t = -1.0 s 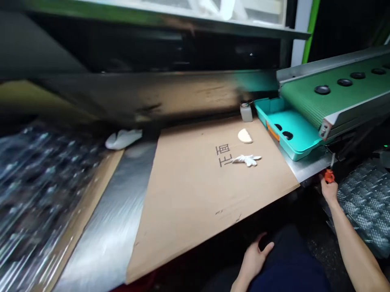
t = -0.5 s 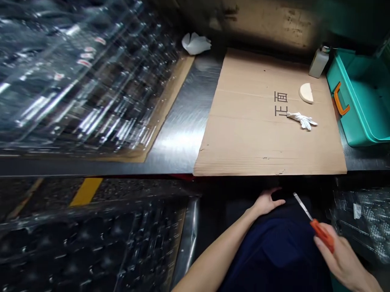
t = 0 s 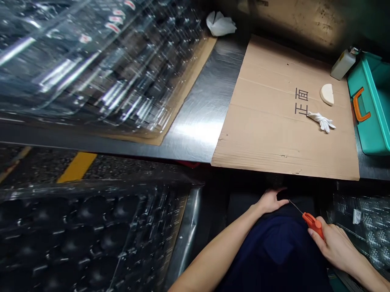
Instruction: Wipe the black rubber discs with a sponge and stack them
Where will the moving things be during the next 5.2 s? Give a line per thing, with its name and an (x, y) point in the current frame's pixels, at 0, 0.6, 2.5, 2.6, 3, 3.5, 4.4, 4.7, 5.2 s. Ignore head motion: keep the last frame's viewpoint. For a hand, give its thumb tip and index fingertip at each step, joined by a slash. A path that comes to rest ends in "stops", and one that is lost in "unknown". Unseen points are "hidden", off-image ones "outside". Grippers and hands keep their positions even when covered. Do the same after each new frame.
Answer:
stack of black rubber discs: hidden hidden (283, 199) (286, 199) (270, 179) (258, 188) (7, 277) outside outside
left hand: (289, 201)/(287, 187) (287, 184)/(284, 180) (289, 212)/(287, 195) (291, 213)/(289, 193) (257, 164)/(280, 170) (236, 179)/(267, 170) (63, 251)/(20, 242) outside outside
right hand: (312, 228)/(316, 232) (309, 226)/(312, 224) (341, 181)/(349, 178) (338, 185)/(341, 184) (300, 186)/(297, 183) (273, 189)/(270, 188) (275, 183)/(274, 183) (274, 184)/(273, 184) (272, 186)/(271, 185)

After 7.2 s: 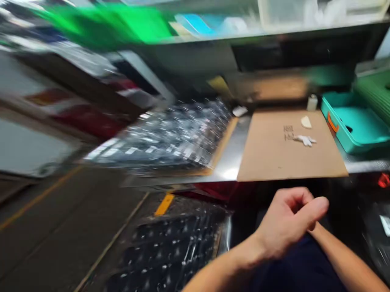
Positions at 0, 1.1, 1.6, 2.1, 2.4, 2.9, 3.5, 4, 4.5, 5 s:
half-round cream sponge: (306, 122) (306, 122) (304, 120) (301, 118) (300, 116) (293, 120) (291, 130) (288, 134) (293, 130) (288, 135)
black rubber disc: hidden outside outside (373, 87) (289, 124) (287, 129) stops

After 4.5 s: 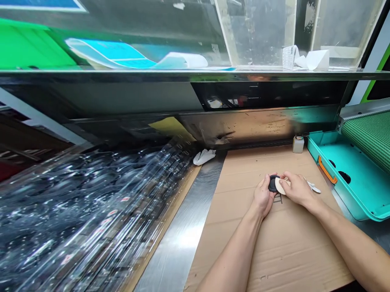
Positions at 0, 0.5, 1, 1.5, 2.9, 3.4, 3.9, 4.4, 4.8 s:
half-round cream sponge: (280, 186) (273, 196) (275, 183) (291, 170) (298, 190) stops
small white cloth: (314, 187) (314, 187) (314, 187) hidden (301, 130) (274, 151) (266, 184) (267, 180) (262, 187)
black rubber disc: (274, 183) (273, 181) (270, 184) (271, 183) (266, 179) (265, 179) (267, 181) (268, 180) (271, 179)
left hand: (269, 173)/(275, 174) (267, 172)/(273, 173) (265, 175)/(273, 174) (263, 175)/(271, 174) (262, 172)/(265, 170) (260, 171)/(265, 170) (263, 171)/(268, 172) stops
right hand: (280, 182)/(278, 182) (276, 185)/(275, 186) (278, 179)/(279, 178) (294, 167)/(294, 165) (304, 133)/(302, 132) (285, 150)/(283, 147) (272, 185)/(272, 184) (274, 181)/(275, 183) (269, 184)/(270, 187)

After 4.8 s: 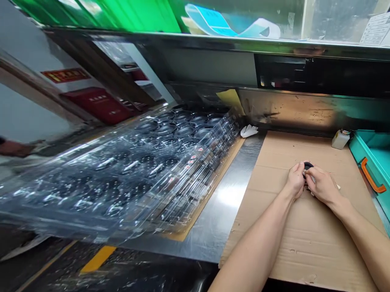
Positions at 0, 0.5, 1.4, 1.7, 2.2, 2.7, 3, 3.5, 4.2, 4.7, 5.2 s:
half-round cream sponge: (338, 187) (338, 187) (338, 187) (338, 187) (338, 187) (338, 187) (326, 183) (318, 163) (325, 169) (326, 173) (326, 173)
small white cloth: (305, 173) (306, 170) (308, 165) (322, 164) (325, 167) (338, 168) (358, 183) (358, 183) (358, 183) (330, 165) (326, 176)
black rubber disc: (308, 169) (305, 167) (304, 170) (302, 166) (303, 167) (305, 167) (300, 166) (302, 170) (299, 167) (297, 169) (310, 181)
left hand: (304, 159)/(308, 161) (302, 160)/(307, 162) (303, 161)/(308, 163) (295, 159)/(303, 159) (298, 162)/(305, 159) (299, 160)/(307, 159) (293, 159)/(302, 158) (297, 164)/(307, 161) (293, 159)/(306, 160) (289, 158)/(308, 165) (307, 162)/(315, 181)
right hand: (305, 173)/(304, 176) (306, 171)/(303, 172) (308, 171)/(306, 173) (320, 168)/(317, 169) (321, 169)/(317, 166) (327, 169)/(325, 169) (318, 186)/(316, 179) (303, 174)/(302, 166) (315, 172)/(316, 164) (326, 167)/(322, 166) (315, 175)/(313, 178)

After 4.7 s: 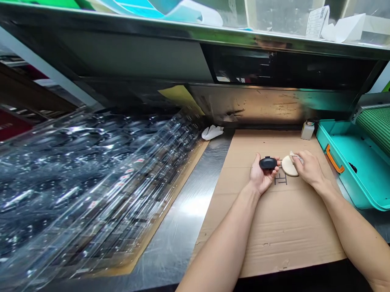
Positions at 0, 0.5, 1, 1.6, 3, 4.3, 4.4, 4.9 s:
small white cloth: (294, 155) (289, 166) (300, 156) (285, 174) (324, 163) (288, 172) (288, 178) (302, 158)
black rubber disc: (268, 164) (281, 173) (270, 166) (277, 170) (280, 171) (280, 173) (280, 174) (279, 170)
left hand: (258, 154)/(278, 158) (276, 155)/(286, 172) (262, 152)/(282, 162) (272, 153)/(282, 168) (281, 157)/(288, 164) (282, 160)/(287, 165) (282, 161)/(287, 165) (277, 157)/(284, 163)
right hand: (295, 158)/(292, 157) (286, 167)/(284, 170) (295, 158)/(293, 162) (280, 176)/(279, 180) (302, 149)/(300, 155) (286, 175)/(283, 177) (284, 178)/(282, 180) (298, 158)/(295, 158)

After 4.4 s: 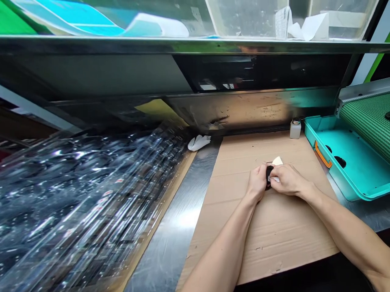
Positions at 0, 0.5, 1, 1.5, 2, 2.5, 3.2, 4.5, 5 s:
small white cloth: (272, 179) (287, 157) (279, 165) (269, 170) (269, 167) (280, 166) (292, 164) (283, 161) (286, 162)
black rubber disc: (269, 175) (265, 172) (262, 172) (262, 172) (268, 172) (266, 166) (260, 165) (267, 202) (271, 210)
left hand: (269, 162)/(276, 166) (263, 158)/(272, 164) (261, 155)/(273, 162) (264, 156)/(274, 163) (264, 157)/(274, 165) (263, 157)/(269, 158) (275, 167)/(254, 146) (247, 210)/(254, 196) (388, 129)/(372, 114)
right hand: (274, 179)/(272, 181) (286, 157)/(284, 157) (278, 165)/(276, 165) (272, 173)/(270, 178) (272, 166)/(273, 172) unknown

